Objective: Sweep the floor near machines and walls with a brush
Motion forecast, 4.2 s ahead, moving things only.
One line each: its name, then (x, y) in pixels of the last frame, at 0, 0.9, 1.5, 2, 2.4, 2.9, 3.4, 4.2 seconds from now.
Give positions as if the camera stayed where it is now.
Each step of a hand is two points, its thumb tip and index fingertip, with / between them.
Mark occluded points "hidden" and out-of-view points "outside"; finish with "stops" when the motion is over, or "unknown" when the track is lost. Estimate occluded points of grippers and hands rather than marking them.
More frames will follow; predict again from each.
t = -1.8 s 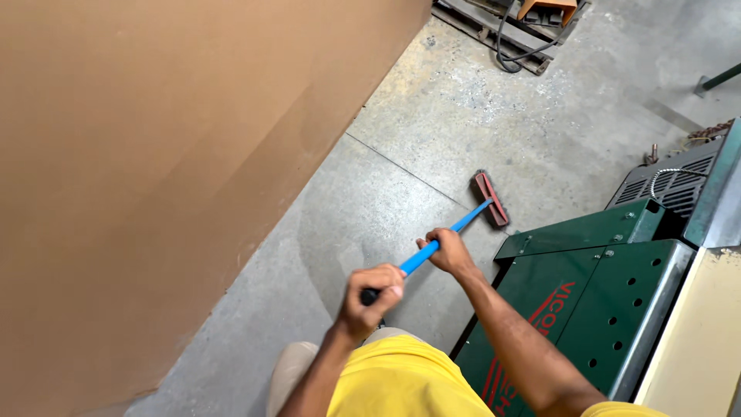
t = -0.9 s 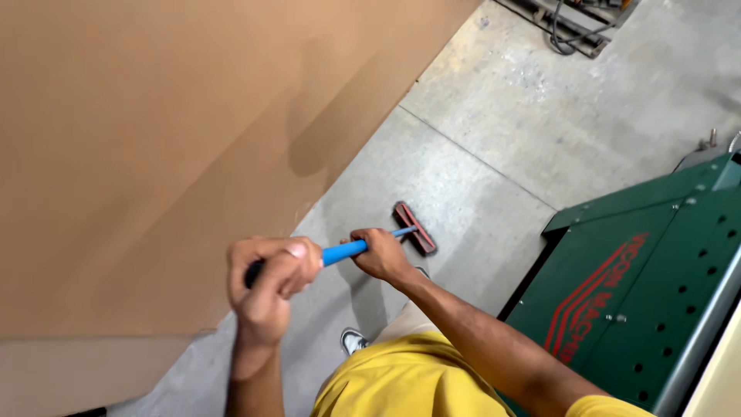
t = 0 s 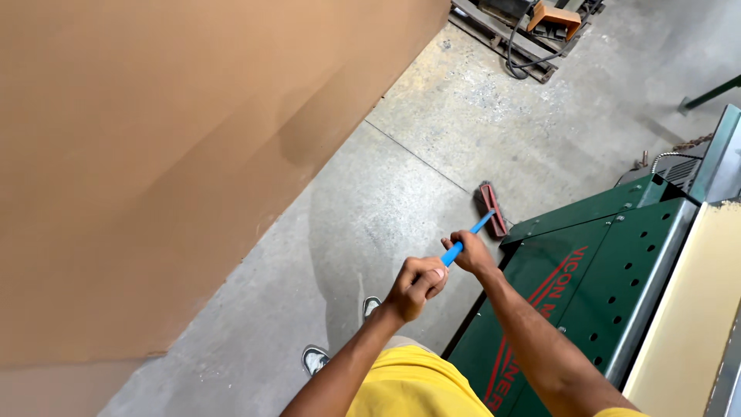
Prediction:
blue-handled broom with red head: (457, 248) (376, 252) (417, 236) (316, 335) (293, 373) (342, 253) (282, 274) (303, 270)
left hand: (445, 273)/(423, 299) (347, 232)/(345, 293) (410, 275)/(410, 304) (276, 406)/outside outside (326, 304)/(326, 332) (258, 282)/(267, 330) (265, 335)/(270, 363)
right hand: (443, 242)/(454, 253) (369, 257)/(375, 259) (397, 242)/(405, 241) (311, 320)/(321, 317) (309, 367)/(317, 333) (333, 252)/(337, 240) (289, 266)/(298, 267) (298, 258)/(316, 265)

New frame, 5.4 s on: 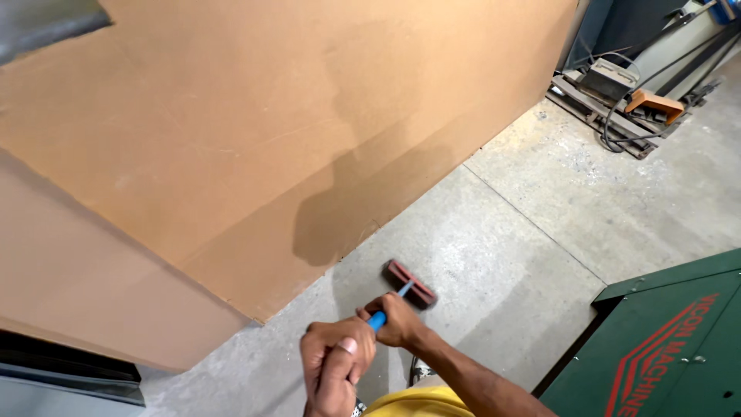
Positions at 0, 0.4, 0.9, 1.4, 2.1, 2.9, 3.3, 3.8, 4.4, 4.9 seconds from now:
blue-handled broom with red head: (380, 317) (460, 268) (476, 249) (481, 265) (411, 315) (370, 365) (467, 344) (444, 352) (493, 353) (494, 370)
left hand: (352, 336)/(351, 378) (445, 277)/(438, 300) (485, 231)/(475, 258) (509, 228)/(497, 271) (359, 322)/(356, 356) (322, 382)/outside (436, 363)/(419, 397) (407, 354)/(403, 400) (464, 368)/(454, 416) (448, 372)/(443, 408)
right hand: (354, 312)/(376, 330) (440, 263)/(450, 272) (446, 248)/(455, 264) (442, 272)/(457, 285) (395, 309)/(404, 318) (354, 344)/(369, 364) (445, 330)/(458, 346) (414, 339)/(415, 350) (463, 345)/(461, 352) (472, 356)/(472, 367)

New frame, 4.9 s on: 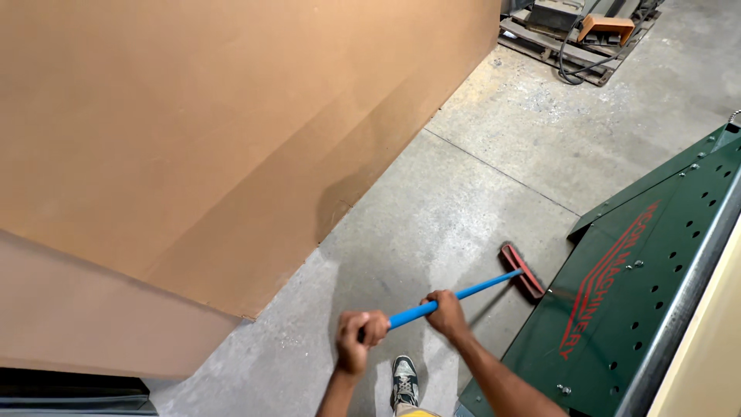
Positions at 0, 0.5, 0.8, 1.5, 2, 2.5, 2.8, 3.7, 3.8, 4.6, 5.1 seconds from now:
blue-handled broom with red head: (428, 308) (334, 336) (375, 328) (329, 374) (255, 389) (346, 349) (304, 363) (324, 331) (323, 334) outside (235, 380)
left hand: (364, 314)/(363, 347) (224, 339)/(221, 391) (280, 346)/(283, 389) (234, 384)/outside outside (256, 392)/outside (170, 408)/outside (225, 403)/outside (232, 402)/outside outside outside
right hand: (422, 303)/(422, 312) (342, 341)/(347, 347) (378, 331)/(376, 338) (343, 351)/(350, 367) (294, 362)/(306, 370) (359, 336)/(363, 343) (323, 354)/(315, 355) (338, 330)/(337, 333) (339, 334)/(339, 336) outside (273, 354)/(279, 355)

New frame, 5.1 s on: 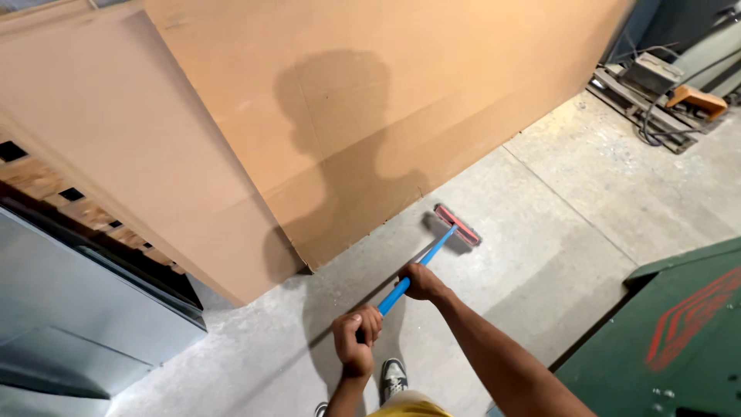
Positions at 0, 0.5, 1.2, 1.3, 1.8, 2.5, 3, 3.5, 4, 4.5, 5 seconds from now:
blue-handled broom with red head: (403, 286) (389, 246) (400, 238) (396, 244) (286, 296) (309, 315) (275, 298) (243, 318) (285, 317) outside outside
left hand: (358, 317)/(366, 346) (369, 188)/(374, 233) (339, 237)/(348, 268) (339, 247)/(348, 276) (204, 254)/(210, 307) (210, 347)/(221, 382) (165, 291)/(179, 323) (133, 290)/(158, 338) (162, 360)/(179, 386) outside outside
right hand: (398, 285)/(407, 287) (370, 260)/(373, 264) (396, 247)/(399, 247) (394, 252)/(395, 251) (289, 296)/(297, 301) (331, 304)/(330, 306) (287, 300)/(300, 293) (252, 324)/(272, 331) (305, 312)/(304, 315) (149, 405)/(155, 392) outside

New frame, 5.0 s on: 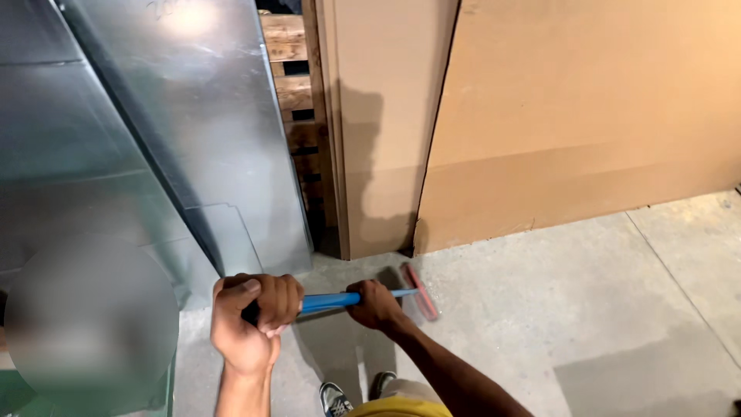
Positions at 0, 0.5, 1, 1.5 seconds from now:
blue-handled broom with red head: (350, 299) (366, 315) (358, 318) (343, 316)
left hand: (265, 285)/(266, 328) (274, 308)/(285, 339) (291, 281)/(291, 333) (234, 320)/(243, 351)
right hand: (355, 304)/(354, 309) (362, 315)/(359, 314) (338, 322)/(351, 329) (347, 313)/(352, 317)

